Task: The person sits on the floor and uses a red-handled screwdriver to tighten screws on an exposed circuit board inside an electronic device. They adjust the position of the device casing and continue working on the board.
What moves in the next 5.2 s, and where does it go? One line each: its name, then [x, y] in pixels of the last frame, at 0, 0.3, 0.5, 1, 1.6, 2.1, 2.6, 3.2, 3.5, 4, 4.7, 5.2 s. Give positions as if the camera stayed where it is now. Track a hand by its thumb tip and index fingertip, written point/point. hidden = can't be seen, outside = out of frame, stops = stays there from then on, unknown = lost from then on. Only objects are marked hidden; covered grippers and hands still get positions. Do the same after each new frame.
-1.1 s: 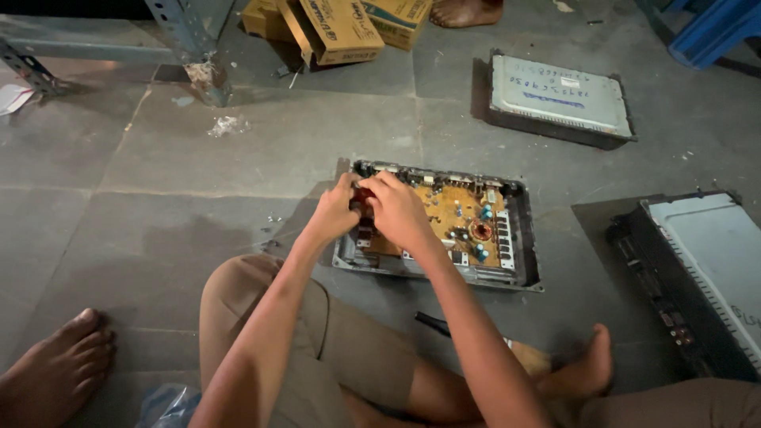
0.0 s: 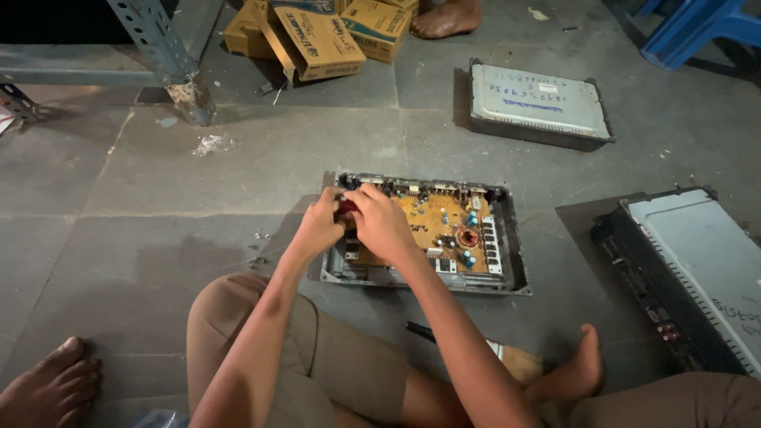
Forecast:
red-handled screwdriver: [346, 208] [347, 206] [347, 206] [347, 206] [350, 210] [348, 210] [347, 210] [345, 209] [350, 210] [345, 211] [346, 211] [377, 238]
left hand: [345, 218]/[341, 192] [344, 218]/[341, 191] [344, 217]/[341, 191] [346, 216]/[340, 191] [350, 223]/[336, 188] [346, 220]/[338, 190] [340, 219]/[339, 188] [344, 221]/[338, 191] [343, 220]/[338, 188] [342, 219]/[341, 190] [342, 219]/[337, 190] [355, 230]/[357, 220]
right hand: [353, 212]/[346, 194] [354, 212]/[347, 194] [354, 211]/[347, 194] [354, 211]/[347, 193] [353, 212]/[347, 196] [349, 216]/[344, 197] [353, 218]/[347, 195] [350, 214]/[346, 198] [343, 219]/[356, 200] [343, 218]/[351, 202] [338, 217]/[352, 202] [378, 202]/[392, 212]

